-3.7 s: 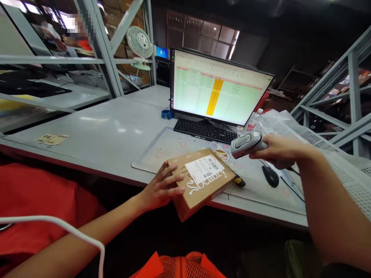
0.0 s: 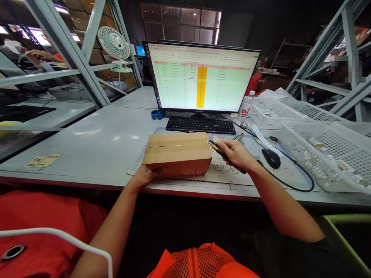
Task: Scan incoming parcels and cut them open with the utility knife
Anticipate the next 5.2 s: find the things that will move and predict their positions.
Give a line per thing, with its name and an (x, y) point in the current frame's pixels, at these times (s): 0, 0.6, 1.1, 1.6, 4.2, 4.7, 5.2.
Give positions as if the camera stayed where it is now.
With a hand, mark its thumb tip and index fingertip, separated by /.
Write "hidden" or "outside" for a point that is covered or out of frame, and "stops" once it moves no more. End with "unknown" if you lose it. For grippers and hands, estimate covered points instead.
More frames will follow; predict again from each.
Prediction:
large brown cardboard parcel: (178, 154) (173, 151) (183, 151) (183, 152) (192, 152) (192, 152) (187, 154)
black and yellow utility knife: (225, 154) (238, 167) (234, 155) (229, 155) (236, 165) stops
left hand: (169, 167)/(164, 155) (182, 189)/(150, 169) (173, 159)/(168, 143) (176, 164)/(171, 152) (188, 155)/(186, 148) (188, 156)/(185, 150) (185, 155)/(183, 153)
right hand: (215, 142)/(221, 152) (227, 151)/(228, 159) (223, 139)/(224, 147) (219, 139)/(223, 149) unknown

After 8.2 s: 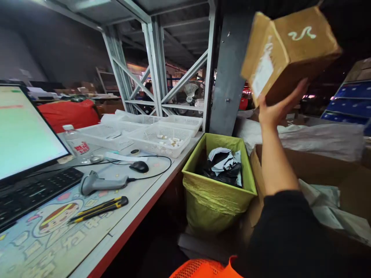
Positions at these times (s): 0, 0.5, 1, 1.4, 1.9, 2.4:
large brown cardboard parcel: (288, 54) (286, 102) hidden hidden hidden hidden
grey handheld barcode scanner: (100, 184) (100, 184) (100, 184) (94, 187) (62, 215) (98, 186)
right hand: (264, 97)/(283, 92) (200, 130)/(199, 129) (119, 177)/(120, 173) (98, 195)/(102, 183) (70, 229)/(79, 220) (99, 194)/(105, 185)

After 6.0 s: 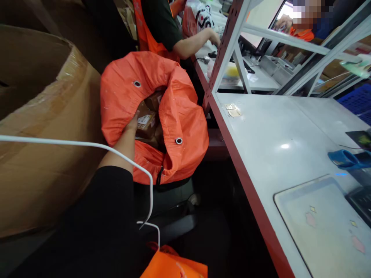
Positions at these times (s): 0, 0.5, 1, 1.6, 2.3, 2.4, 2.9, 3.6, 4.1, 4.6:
small brown cardboard parcel: (145, 121) (140, 109) (320, 229) outside outside outside outside outside outside outside

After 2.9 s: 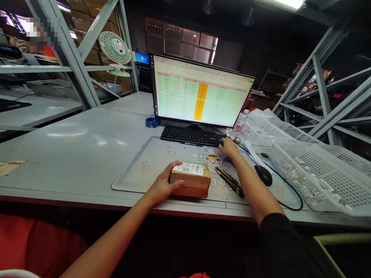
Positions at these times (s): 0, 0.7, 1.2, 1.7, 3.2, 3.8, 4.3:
black and yellow utility knife: (230, 181) (230, 181) (230, 181) (230, 181) (210, 167) (221, 165) (220, 165)
small brown cardboard parcel: (190, 179) (185, 175) (181, 164) (180, 163) (181, 166) (183, 175) (186, 180)
left hand: (185, 180)/(181, 165) (176, 171)/(175, 163) (174, 150)/(176, 154) (175, 148)/(178, 157) (179, 177)/(171, 155) (169, 188)/(160, 159) (180, 194)/(177, 163)
right hand: (221, 144)/(222, 141) (212, 158)/(215, 154) (214, 152)/(213, 150) (218, 172)/(220, 168) (206, 173)/(198, 168) (211, 161)/(208, 155) (210, 161)/(206, 156)

